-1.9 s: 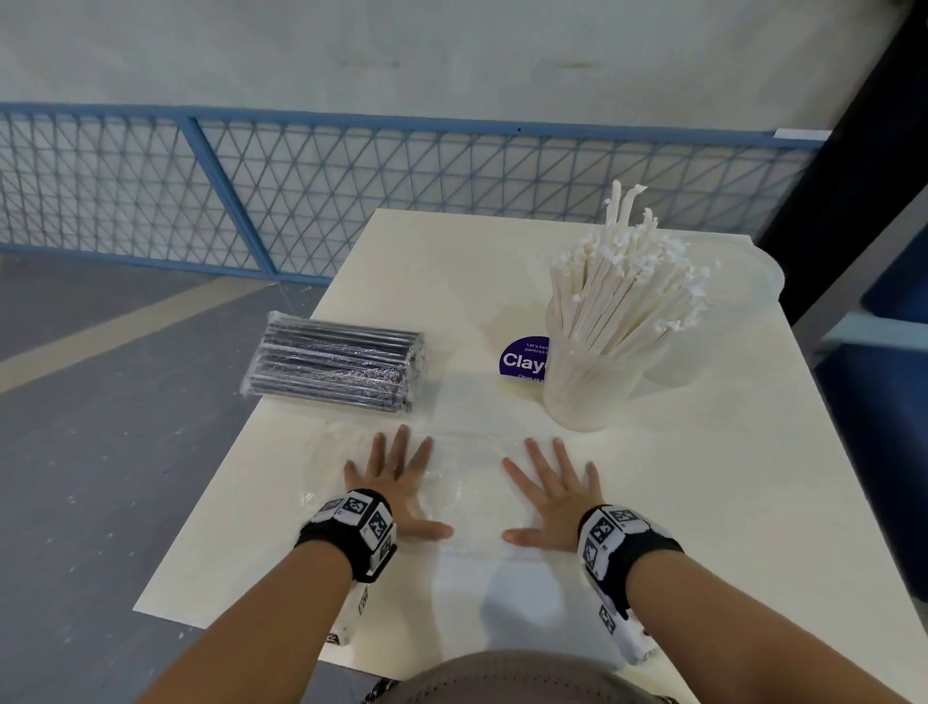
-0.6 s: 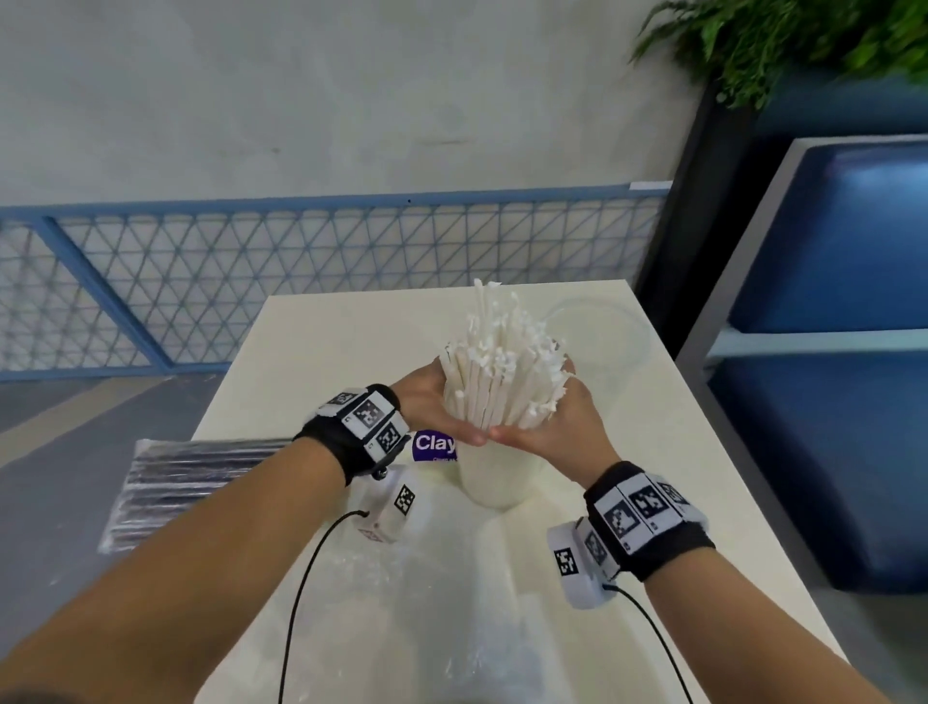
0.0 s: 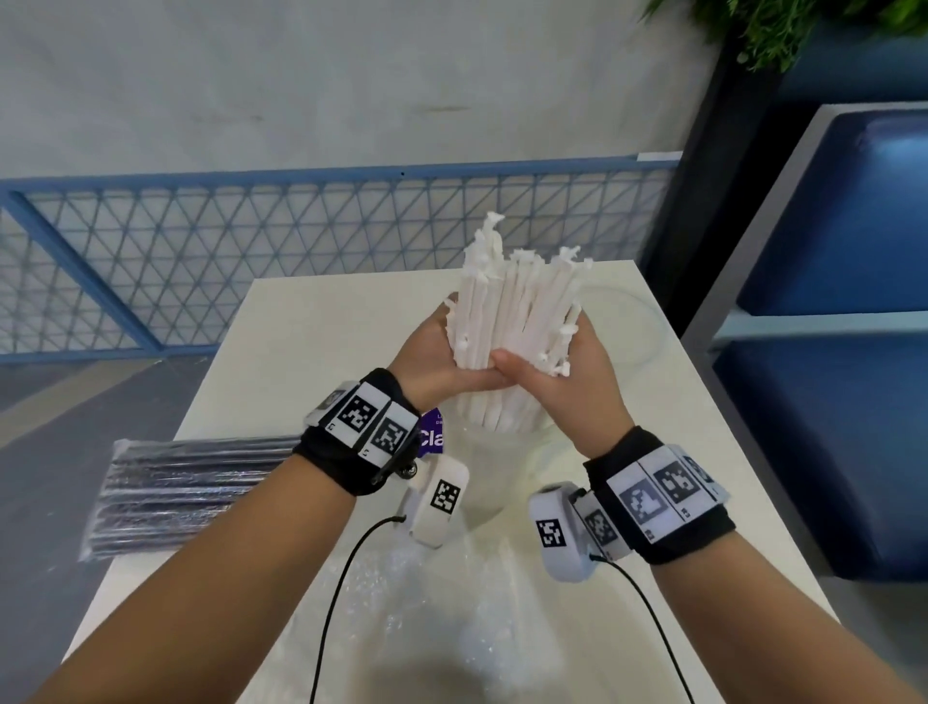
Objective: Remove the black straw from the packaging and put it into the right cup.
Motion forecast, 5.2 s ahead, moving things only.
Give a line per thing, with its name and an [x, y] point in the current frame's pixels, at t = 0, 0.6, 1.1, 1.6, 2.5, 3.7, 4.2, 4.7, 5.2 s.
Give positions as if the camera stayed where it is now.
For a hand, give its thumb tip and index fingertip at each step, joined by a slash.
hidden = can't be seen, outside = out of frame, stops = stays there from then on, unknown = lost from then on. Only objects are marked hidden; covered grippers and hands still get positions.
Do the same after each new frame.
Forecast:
bundle of white wrapped straws: [513, 322] [497, 396] [493, 386] [474, 392] stops
clear plastic cup: [621, 337] [621, 337] [621, 337] [621, 337] hidden [635, 426] stops
plastic package of black straws: [186, 494] [186, 494] [186, 494] [186, 494] [186, 494] [186, 494] [195, 501] [196, 462] [233, 453]
left hand: [513, 386]/[495, 316] [510, 406]/[459, 276] [504, 411]/[478, 338] [490, 426]/[437, 309] unknown
right hand: [496, 354]/[530, 297] [485, 403]/[539, 291] [481, 392]/[506, 343] [505, 353]/[523, 282] unknown

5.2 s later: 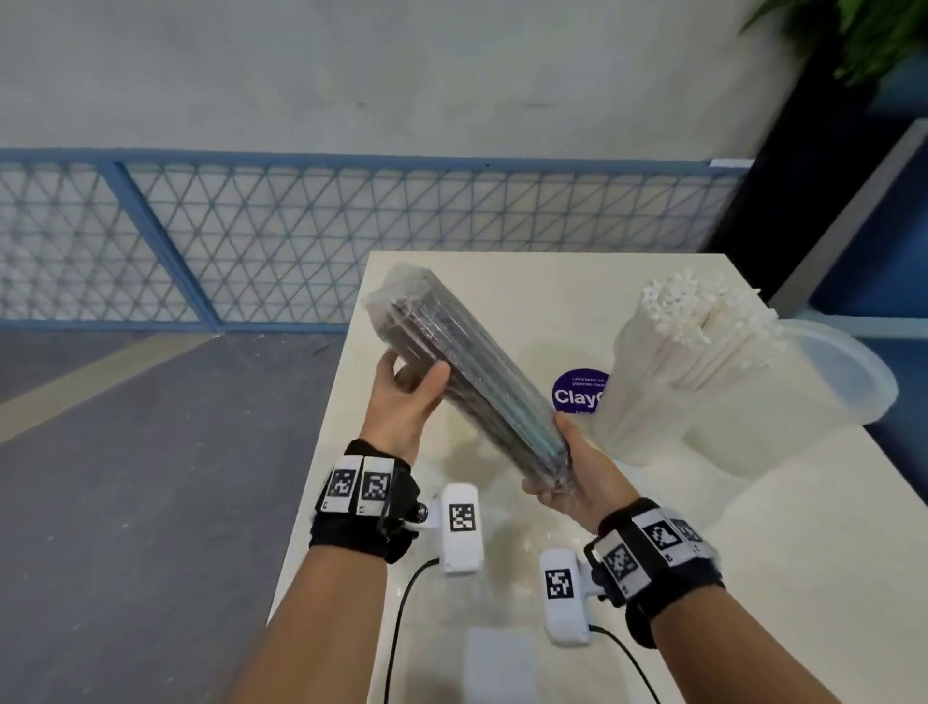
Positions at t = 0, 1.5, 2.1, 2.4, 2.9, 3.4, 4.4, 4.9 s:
plastic package of black straws: [471, 377] [735, 471] [715, 465] [724, 466] [696, 461] stops
bunch of black straws: hidden hidden hidden hidden hidden [806, 384] [876, 361] [914, 338]
left hand: [452, 365]/[422, 350] [743, 521]/[676, 411] [727, 504]/[663, 424] [766, 512]/[671, 396] [752, 500]/[657, 391] [746, 487]/[657, 392] [740, 489]/[667, 388] [739, 487]/[676, 391]
right hand: [554, 414]/[520, 441] [866, 424]/[886, 434] [795, 409]/[765, 405] [763, 432]/[734, 365] [721, 409]/[734, 425] [818, 350]/[835, 332] [813, 360]/[828, 340] [816, 347]/[834, 341]

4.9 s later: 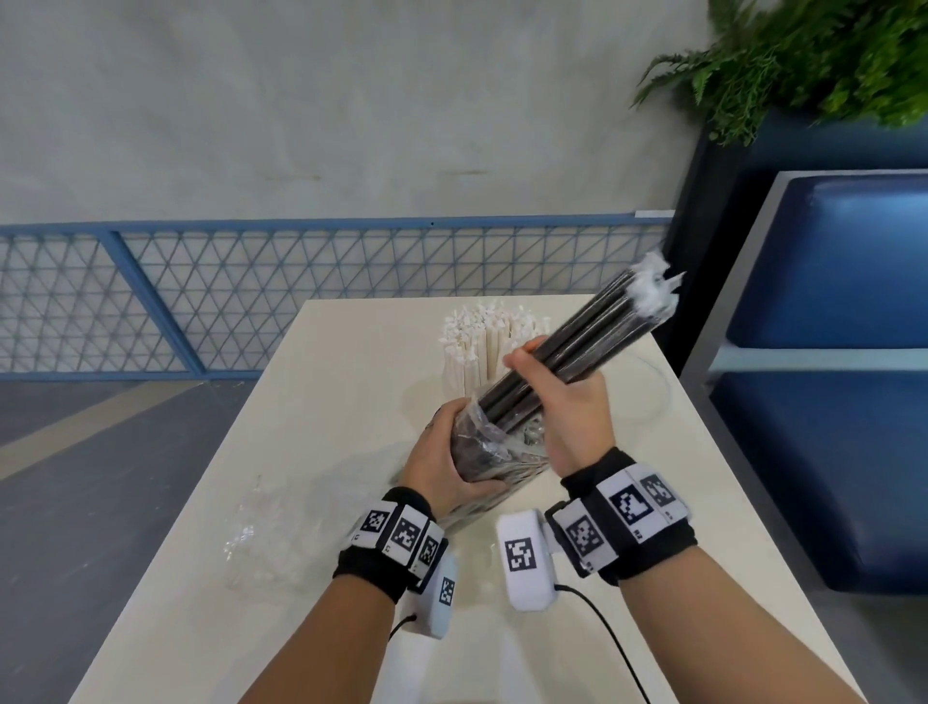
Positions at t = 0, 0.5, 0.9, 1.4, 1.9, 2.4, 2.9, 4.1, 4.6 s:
plastic package of black straws: [493, 462] [500, 455] [487, 448] [495, 451] [483, 454] [479, 453] [467, 452] [477, 456] [482, 450]
bunch of black straws: [573, 345] [639, 334] [756, 277] [655, 332] [646, 394] stops
left hand: [510, 486]/[474, 405] [514, 487]/[478, 412] [493, 479]/[465, 415] [504, 475]/[470, 409] [504, 475]/[454, 415] [498, 479]/[449, 412] [487, 478]/[440, 411] [493, 475]/[433, 405] [498, 474]/[449, 406]
right hand: [513, 357]/[521, 351] [582, 328]/[592, 326] [687, 281]/[703, 281] [597, 346]/[626, 330] [512, 384]/[512, 381] [499, 439]/[504, 367] [479, 437]/[497, 374] [514, 358]/[547, 336] [510, 367]/[521, 357]

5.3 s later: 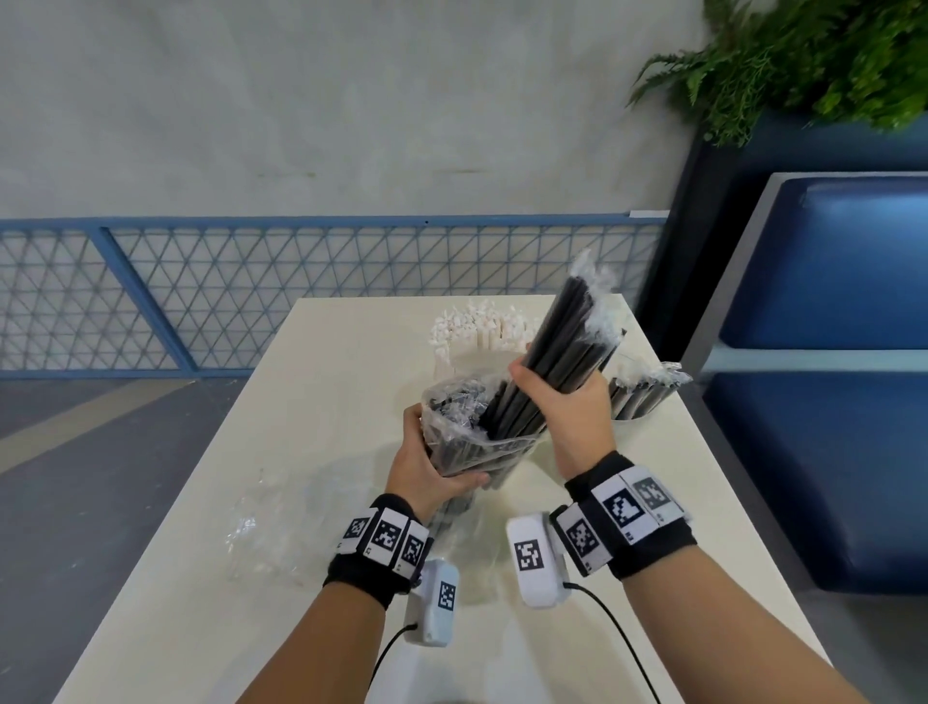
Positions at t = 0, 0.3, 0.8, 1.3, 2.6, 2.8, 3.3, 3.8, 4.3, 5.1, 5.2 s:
plastic package of black straws: [471, 453] [459, 449] [458, 445] [470, 444] [468, 447] [465, 448] [449, 454] [451, 456] [456, 459] [466, 461] [467, 459]
bunch of black straws: [554, 356] [607, 351] [668, 359] [699, 307] [626, 375] stops
bunch of black straws: hidden hidden hidden hidden hidden hidden hidden hidden [480, 428] [526, 404] [535, 397]
left hand: [488, 475]/[440, 407] [485, 473]/[435, 411] [476, 469]/[432, 406] [488, 456]/[428, 387] [482, 464]/[424, 398] [487, 465]/[415, 401] [484, 478]/[411, 411] [483, 479]/[418, 416] [474, 491]/[440, 421] [486, 486]/[448, 420] [484, 484]/[449, 421]
right hand: [513, 368]/[524, 357] [597, 313]/[607, 316] [655, 314]/[651, 312] [645, 291]/[674, 281] [591, 344]/[615, 304] [528, 372]/[539, 347] [465, 439]/[485, 384] [457, 437]/[487, 378] [449, 455]/[469, 414] [495, 396]/[504, 370] [505, 384]/[515, 362]

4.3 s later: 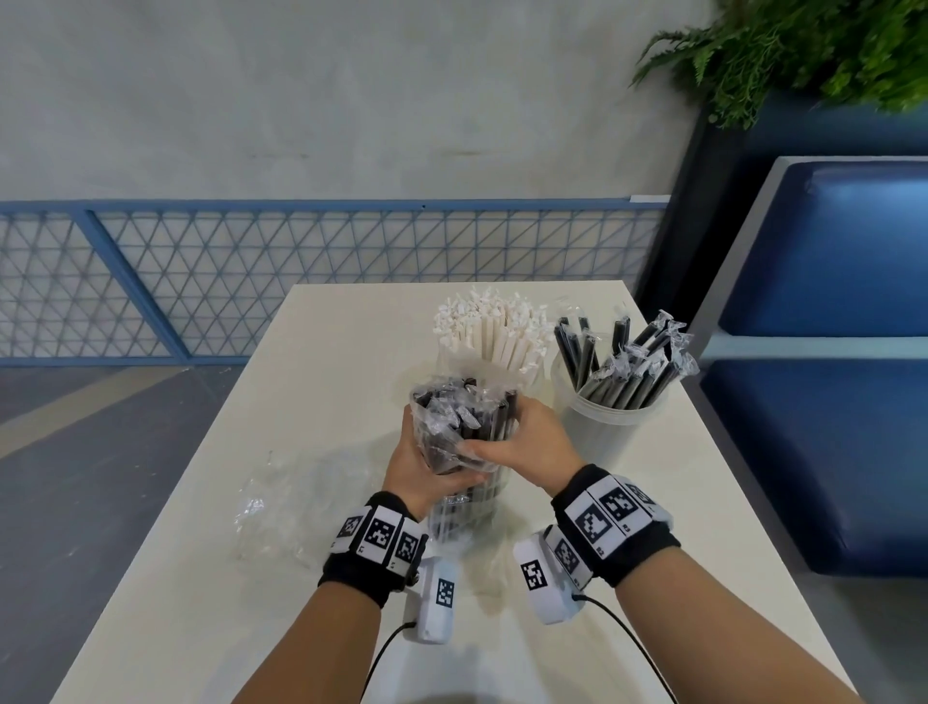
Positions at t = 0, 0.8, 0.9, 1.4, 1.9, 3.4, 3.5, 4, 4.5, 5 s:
plastic package of black straws: [461, 450] [470, 451] [472, 449] [472, 445] [457, 442] [490, 438] [489, 438] [493, 437] [484, 436] [478, 441]
bunch of black straws: [486, 418] [534, 396] [544, 389] [556, 375] [619, 362] [697, 316] [723, 315] [634, 347] [614, 356] [630, 366]
left hand: [479, 482]/[443, 411] [491, 477]/[452, 410] [489, 475]/[453, 411] [490, 473]/[460, 407] [498, 462]/[450, 406] [507, 446]/[470, 401] [506, 445]/[469, 399] [508, 443]/[468, 396] [498, 447]/[462, 401] [492, 448]/[460, 408]
right hand: [455, 446]/[474, 404] [502, 386]/[512, 360] [513, 374]/[523, 351] [514, 365]/[527, 346] [622, 305]/[631, 302] [668, 276]/[706, 264] [692, 271]/[734, 260] [593, 329]/[611, 323] [609, 322]/[598, 312] [619, 373]/[650, 334]

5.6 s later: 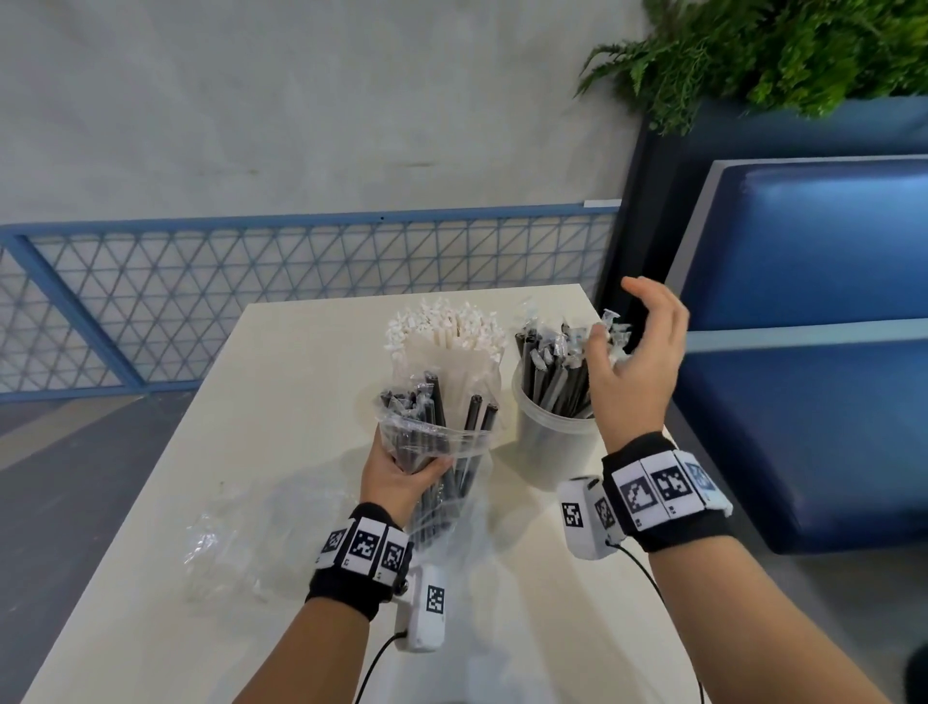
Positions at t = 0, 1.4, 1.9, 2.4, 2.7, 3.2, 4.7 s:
plastic package of black straws: [438, 456] [432, 491] [439, 496] [447, 502] [452, 498] [462, 489] [461, 464]
bunch of black straws: hidden [436, 455] [447, 458] [451, 454] [476, 439] [496, 426] [650, 296]
left hand: [460, 457]/[420, 420] [437, 499]/[424, 469] unknown
right hand: [599, 324]/[625, 285] [409, 475]/[430, 431] [410, 491]/[429, 430] [415, 470]/[428, 440] [455, 422]/[469, 402] [478, 431]/[467, 375] [634, 242]/[666, 236]

